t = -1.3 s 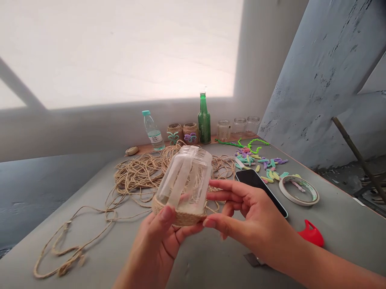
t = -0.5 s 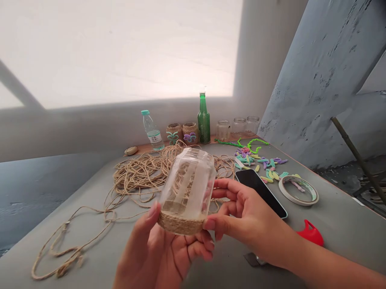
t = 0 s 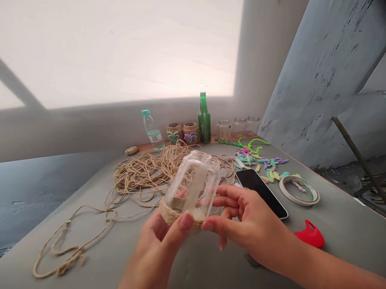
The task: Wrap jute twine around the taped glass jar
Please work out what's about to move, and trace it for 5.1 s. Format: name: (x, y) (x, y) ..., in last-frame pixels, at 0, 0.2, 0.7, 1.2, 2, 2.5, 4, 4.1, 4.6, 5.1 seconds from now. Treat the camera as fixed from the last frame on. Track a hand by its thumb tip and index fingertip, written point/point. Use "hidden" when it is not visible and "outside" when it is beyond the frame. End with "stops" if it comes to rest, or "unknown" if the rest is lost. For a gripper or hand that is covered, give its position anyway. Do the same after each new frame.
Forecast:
left hand: (192, 205)/(193, 193) (175, 195)/(191, 191) (164, 192)/(198, 189) (193, 210)/(194, 189) (178, 197)/(194, 191) (168, 199)/(198, 192) (169, 201)/(207, 212) (170, 202)/(209, 216) (191, 208)/(207, 210) (175, 201)/(204, 218)
right hand: (199, 226)/(196, 199) (200, 224)/(202, 191) (200, 227)/(208, 193) (202, 221)/(206, 183) (204, 214)/(210, 217) (200, 219)/(205, 199) (202, 218)/(203, 194) (203, 218)/(203, 195) (203, 216)/(207, 186) (204, 214)/(208, 189)

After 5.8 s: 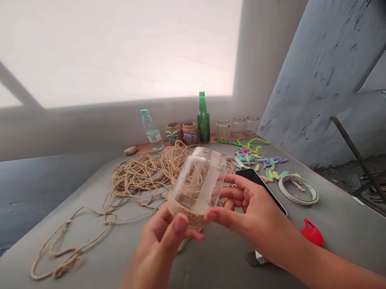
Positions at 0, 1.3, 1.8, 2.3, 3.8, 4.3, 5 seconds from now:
taped clear glass jar: (198, 186) hidden hidden hidden (173, 193) (177, 196) (189, 185)
long tangled jute twine: (154, 171) (194, 174) (200, 167) (212, 155) (213, 159) (213, 160) (157, 173)
right hand: (204, 217)/(209, 179) (209, 215)/(206, 216) (193, 171)/(191, 163) (202, 174)/(201, 165) (201, 225)/(213, 220) (201, 229)/(213, 227) (203, 213)/(202, 199)

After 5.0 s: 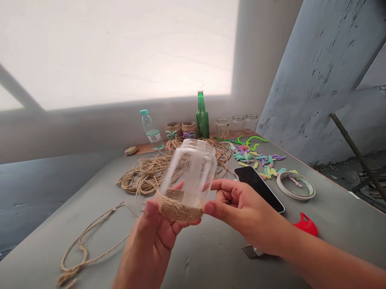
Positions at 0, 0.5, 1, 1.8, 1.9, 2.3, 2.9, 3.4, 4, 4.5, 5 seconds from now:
taped clear glass jar: (188, 181) (185, 182) (190, 184) (178, 178) (177, 178) (182, 181) (188, 188) (195, 190) (186, 189) (193, 188) (181, 184)
left hand: (168, 193)/(185, 187) (177, 199)/(189, 192) (180, 199)/(195, 195) (171, 194)/(187, 191) (167, 193)/(184, 189) (167, 194)/(185, 186) (163, 196)/(193, 192) (181, 207)/(193, 189) (168, 201)/(191, 193) (168, 192)/(200, 199) (175, 197)/(182, 184)
right hand: (201, 206)/(200, 195) (200, 204)/(200, 194) (200, 207)/(202, 199) (204, 212)/(212, 232) (204, 212)/(214, 240) (201, 220)/(214, 249) (197, 224)/(207, 230) (198, 229)/(203, 200) (202, 212)/(204, 202) (199, 212)/(193, 203) (203, 205)/(202, 192)

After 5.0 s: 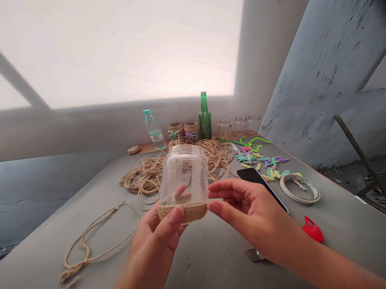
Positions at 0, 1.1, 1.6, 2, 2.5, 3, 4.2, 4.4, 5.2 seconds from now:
taped clear glass jar: (184, 184) (185, 185) (194, 192) (186, 186) (181, 182) (184, 187) (188, 190) (186, 189) (193, 191)
long tangled jute twine: (156, 170) (157, 170) (164, 168) (159, 170) (207, 159) (208, 157) (172, 163) (166, 166) (172, 165)
left hand: (179, 197)/(185, 185) (171, 199)/(196, 189) (172, 196)/(200, 193) (189, 202)/(185, 188) (185, 194)/(186, 189) (175, 201)/(196, 197) (182, 201)/(194, 196) (174, 201)/(194, 197) (172, 196)/(198, 195)
right hand: (207, 206)/(206, 193) (209, 202)/(218, 210) (207, 216)/(204, 176) (207, 211)/(214, 175) (213, 209)/(215, 214) (213, 206)/(213, 209) (212, 218)/(210, 219) (212, 218)/(209, 218) (213, 219)/(210, 225)

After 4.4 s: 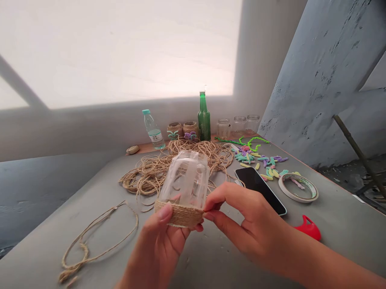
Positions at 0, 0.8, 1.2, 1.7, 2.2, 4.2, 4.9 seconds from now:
taped clear glass jar: (184, 189) (191, 191) (182, 189) (190, 192) (178, 186) (151, 206) (159, 192)
long tangled jute twine: (164, 166) (170, 164) (160, 168) (170, 165) (208, 163) (218, 162) (215, 158)
left hand: (172, 200)/(192, 196) (170, 196)/(196, 195) (159, 198)/(191, 192) (175, 194)/(199, 191) (161, 198)/(187, 189) (116, 218)/(179, 212) (127, 204)/(180, 195)
right hand: (210, 217)/(207, 218) (210, 218)/(208, 224) (210, 217)/(208, 217) (210, 219)/(203, 225) (210, 214)/(199, 214) (214, 187)/(209, 178) (194, 196)/(191, 187)

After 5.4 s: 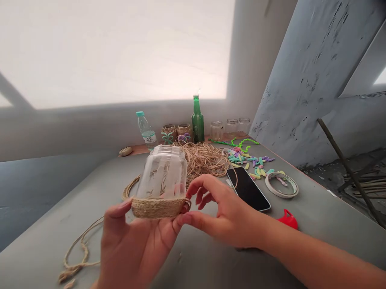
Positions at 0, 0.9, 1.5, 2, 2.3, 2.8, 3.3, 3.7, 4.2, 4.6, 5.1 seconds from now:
taped clear glass jar: (159, 188) (167, 185) (181, 180) (177, 180) (174, 180) (173, 181) (171, 181) (174, 184) (178, 185) (183, 182) (171, 182)
long tangled jute twine: (202, 161) (204, 161) (208, 161) (205, 161) (204, 161) (203, 161) (204, 160) (206, 160) (209, 160) (213, 160) (205, 161)
right hand: (181, 220)/(187, 200) (194, 215)/(194, 221) (193, 200)/(196, 210) (194, 214)/(197, 219) (195, 209)/(198, 217) (195, 205)/(196, 205) (196, 200)/(200, 214) (194, 201)/(201, 208) (194, 207)/(185, 184) (196, 203)/(191, 180) (194, 205)/(196, 186)

